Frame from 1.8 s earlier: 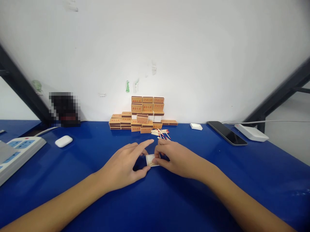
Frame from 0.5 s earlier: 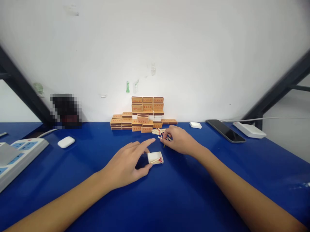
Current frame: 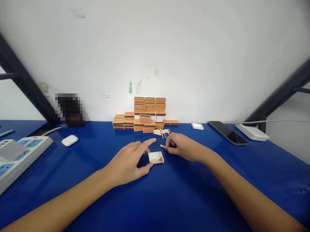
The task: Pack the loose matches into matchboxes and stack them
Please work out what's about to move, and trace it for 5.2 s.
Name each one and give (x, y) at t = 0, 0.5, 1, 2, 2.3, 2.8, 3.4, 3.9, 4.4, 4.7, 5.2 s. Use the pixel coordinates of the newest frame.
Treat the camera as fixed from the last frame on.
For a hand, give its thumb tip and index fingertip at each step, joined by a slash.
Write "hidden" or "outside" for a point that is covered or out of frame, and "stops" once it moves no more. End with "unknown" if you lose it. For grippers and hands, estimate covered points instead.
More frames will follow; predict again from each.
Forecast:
red-tipped match: (164, 147) (160, 157) (156, 158) (155, 160) (156, 160) (155, 161) hidden hidden hidden hidden hidden
red-tipped match: hidden hidden hidden hidden hidden hidden (170, 150) (167, 148) (168, 140) (167, 140) (171, 143)
right hand: (166, 148)/(168, 150) (161, 157)/(163, 158) (162, 158)/(162, 161) (159, 160)/(157, 161) (158, 159)/(158, 161) (157, 158)/(158, 162) (173, 139)/(176, 141) (169, 149)/(173, 153) (170, 140)/(171, 142) (172, 141)/(173, 143) (176, 144)/(179, 148)

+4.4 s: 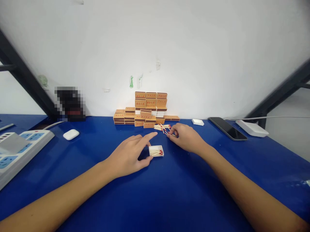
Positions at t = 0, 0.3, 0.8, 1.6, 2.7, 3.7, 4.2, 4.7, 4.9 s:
red-tipped match: (168, 135) (167, 135) (171, 138) (169, 137) (165, 139) (156, 152) stops
red-tipped match: hidden hidden (171, 134) (170, 137) (166, 139) (156, 153) stops
right hand: (170, 134)/(171, 136) (172, 135)/(173, 138) (176, 138)/(179, 142) (170, 137)/(174, 141) (168, 138)/(172, 144) (160, 151)/(161, 155) (157, 152)/(160, 155) (159, 151)/(161, 155) (156, 151)/(158, 154)

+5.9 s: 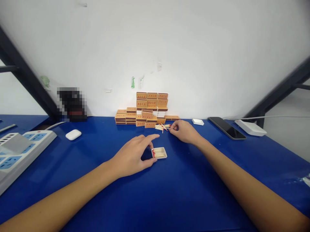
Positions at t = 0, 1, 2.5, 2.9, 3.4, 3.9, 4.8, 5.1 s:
red-tipped match: (166, 128) (163, 130) (157, 144) (156, 148) hidden hidden hidden hidden
red-tipped match: hidden (164, 131) (150, 137) (150, 137) (149, 135) (154, 148) hidden hidden
red-tipped match: hidden hidden hidden hidden hidden hidden (159, 131) (159, 140)
left hand: (155, 159)/(161, 136) (153, 159)/(159, 136) (153, 154)/(157, 132) (153, 154)/(157, 132) (151, 156)/(158, 133) (151, 154)/(156, 130) (151, 156)/(158, 132) (151, 155)/(157, 133)
right hand: (171, 131)/(172, 131) (162, 127)/(165, 128) (158, 139)/(158, 140) (157, 147)/(156, 147) (150, 138)/(150, 138) (157, 145)/(158, 149) (165, 129)/(164, 131) (160, 138)/(160, 142)

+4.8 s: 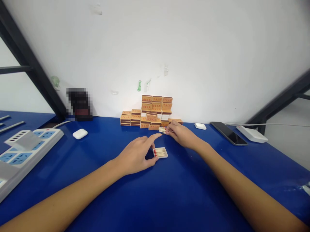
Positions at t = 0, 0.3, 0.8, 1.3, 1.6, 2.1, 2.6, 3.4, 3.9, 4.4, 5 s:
red-tipped match: (163, 133) (163, 143) (164, 141) (158, 146) hidden hidden hidden hidden hidden hidden hidden
red-tipped match: hidden hidden hidden hidden hidden (161, 128) (167, 132) (159, 148) hidden hidden hidden
red-tipped match: hidden hidden hidden hidden hidden hidden hidden hidden (168, 140) (168, 140) (161, 143)
right hand: (169, 131)/(168, 134) (165, 141)/(165, 144) (167, 141)/(160, 141) (159, 144)/(160, 146) (164, 143)/(163, 145) (161, 130)/(163, 131) (162, 129)/(164, 130) (160, 145)/(159, 147) (172, 139)/(169, 139) (170, 139)/(170, 143) (163, 138)/(163, 140)

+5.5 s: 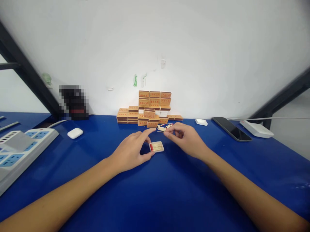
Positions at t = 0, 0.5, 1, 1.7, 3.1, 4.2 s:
red-tipped match: hidden (161, 131) (161, 131) (167, 127) (163, 129) (161, 129)
right hand: (165, 133)/(165, 135) (161, 131)/(160, 130) (160, 131)/(161, 132) (164, 126)/(166, 128) (165, 129)/(165, 131) (161, 130)/(161, 132)

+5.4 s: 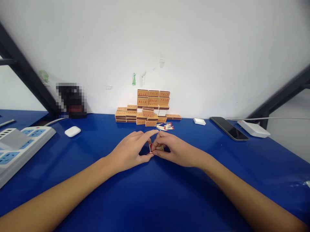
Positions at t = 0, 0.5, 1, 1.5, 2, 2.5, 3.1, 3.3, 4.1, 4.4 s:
red-tipped match: (163, 135) (163, 135) (163, 135) (163, 135) (164, 137) (164, 137) (154, 142) (154, 143) (154, 144) hidden
red-tipped match: hidden hidden hidden (164, 132) (164, 136) (164, 144) stops
left hand: (152, 153)/(161, 132) (151, 154)/(162, 133) (152, 153)/(161, 133) (151, 153)/(160, 133) (151, 153)/(160, 133) (151, 153)/(160, 134) (149, 149)/(155, 129) stops
right hand: (156, 152)/(154, 154) (158, 154)/(156, 154) (162, 148)/(160, 150) (171, 134)/(169, 136) (162, 137)/(164, 139) (164, 131)/(162, 133) (153, 138)/(155, 140) (158, 139)/(158, 142) (157, 141)/(157, 143) (165, 145)/(164, 147)

